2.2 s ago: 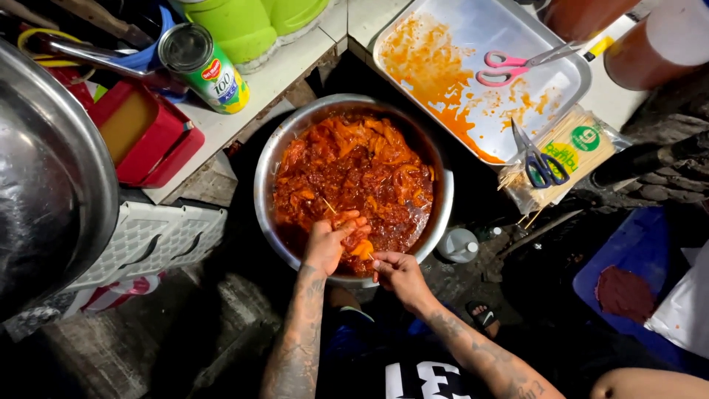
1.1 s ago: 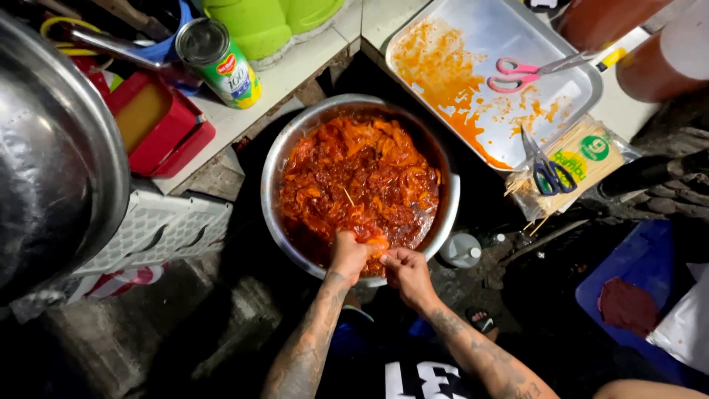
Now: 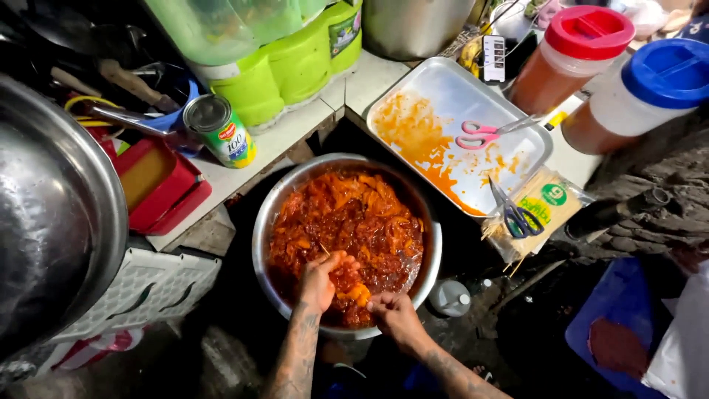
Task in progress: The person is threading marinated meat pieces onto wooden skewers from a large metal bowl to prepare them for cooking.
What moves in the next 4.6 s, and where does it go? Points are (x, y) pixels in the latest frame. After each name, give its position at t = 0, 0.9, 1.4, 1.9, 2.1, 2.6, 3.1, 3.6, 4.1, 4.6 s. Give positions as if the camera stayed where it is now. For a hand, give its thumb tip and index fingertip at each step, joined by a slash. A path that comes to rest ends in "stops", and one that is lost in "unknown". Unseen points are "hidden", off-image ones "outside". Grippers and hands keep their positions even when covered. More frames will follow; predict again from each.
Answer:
wooden skewer with marinated meat: (348, 279) (353, 279) (358, 287) (378, 270) (377, 278) (388, 275) (382, 274) (391, 271) (394, 271) (395, 278)
left hand: (338, 256)/(347, 253) (363, 276)/(360, 265) (374, 289)/(369, 281) (356, 264)/(352, 255) (346, 257)/(338, 245) (323, 274)/(320, 272) (322, 277)/(322, 276) (328, 247)/(329, 235) (343, 256)/(342, 250) (344, 252)/(341, 226)
right hand: (368, 303)/(368, 310) (366, 302)/(364, 300) (369, 306)/(369, 308) (391, 291)/(390, 294) (390, 299)/(390, 302) (405, 295)/(403, 299) (396, 294)/(394, 295) (405, 293)/(401, 294) (408, 293)/(403, 295) (412, 304)/(407, 307)

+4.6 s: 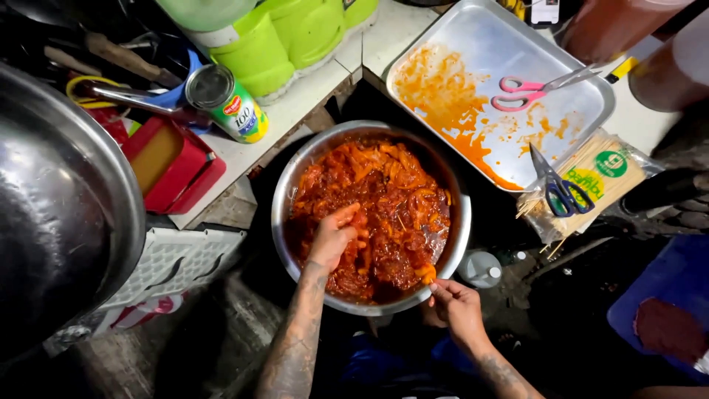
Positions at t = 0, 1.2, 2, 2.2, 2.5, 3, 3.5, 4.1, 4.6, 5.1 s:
wooden skewer with marinated meat: (415, 256) (375, 252) (407, 254) (397, 271) (392, 263) (412, 260) (371, 251) (356, 247) (347, 251) (347, 252)
piece of red marinated meat: hidden hidden hidden hidden hidden (336, 240) (338, 209) (344, 206) (345, 215) (345, 212)
left hand: (359, 231)/(357, 203) (348, 245)/(348, 234) (363, 233)/(364, 224) (357, 238)/(358, 234) (328, 234)/(322, 226) (342, 245)/(344, 244) (347, 214)/(344, 206) (345, 204)/(343, 196) (345, 210)/(344, 208) (354, 216)/(353, 209)
right hand: (432, 284)/(427, 287) (385, 277)/(382, 285) (418, 282)/(414, 282) (396, 298)/(389, 309) (393, 289)/(390, 289) (418, 288)/(415, 287) (377, 288)/(374, 284) (362, 282)/(357, 285) (350, 284)/(343, 287) (351, 285)/(345, 289)

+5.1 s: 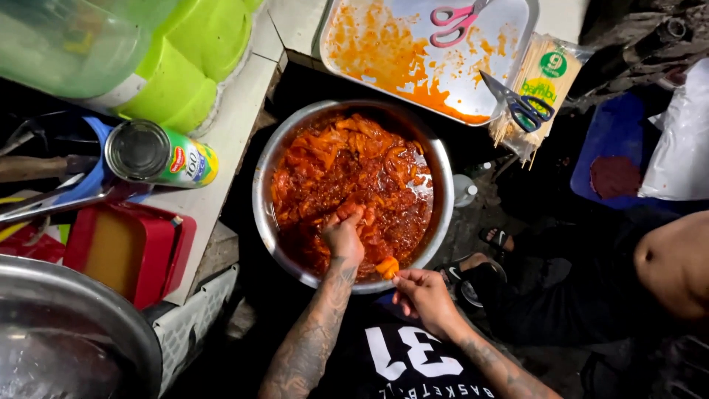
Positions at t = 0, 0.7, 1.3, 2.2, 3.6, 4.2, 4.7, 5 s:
wooden skewer with marinated meat: (373, 249) (383, 255) (376, 261) (391, 247) (385, 239) stops
piece of red marinated meat: (351, 213) (357, 225) (354, 227) (368, 213) (369, 211) (372, 217) stops
left hand: (361, 212)/(357, 206) (353, 218)/(355, 214) (357, 223)/(362, 220) (367, 209)/(368, 204) (384, 219)/(376, 209) (389, 225)/(389, 217) (401, 238)/(400, 230) (396, 237)/(390, 230)
right hand: (393, 278)/(390, 283) (408, 280)/(401, 282) (398, 288)/(392, 290) (414, 277)/(409, 276) (409, 266)/(404, 270) stops

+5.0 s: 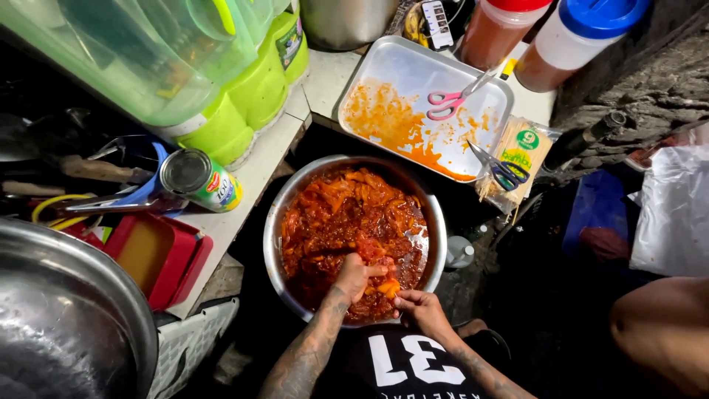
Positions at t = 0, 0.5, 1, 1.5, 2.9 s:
left hand: (387, 268)/(383, 261) (375, 265)/(372, 257) (384, 269)/(375, 261) (395, 261)/(377, 252) (360, 240)/(353, 237)
right hand: (395, 300)/(392, 300) (405, 293)/(402, 300) (476, 254)/(465, 260) (452, 255)/(449, 263) (400, 298)/(402, 307)

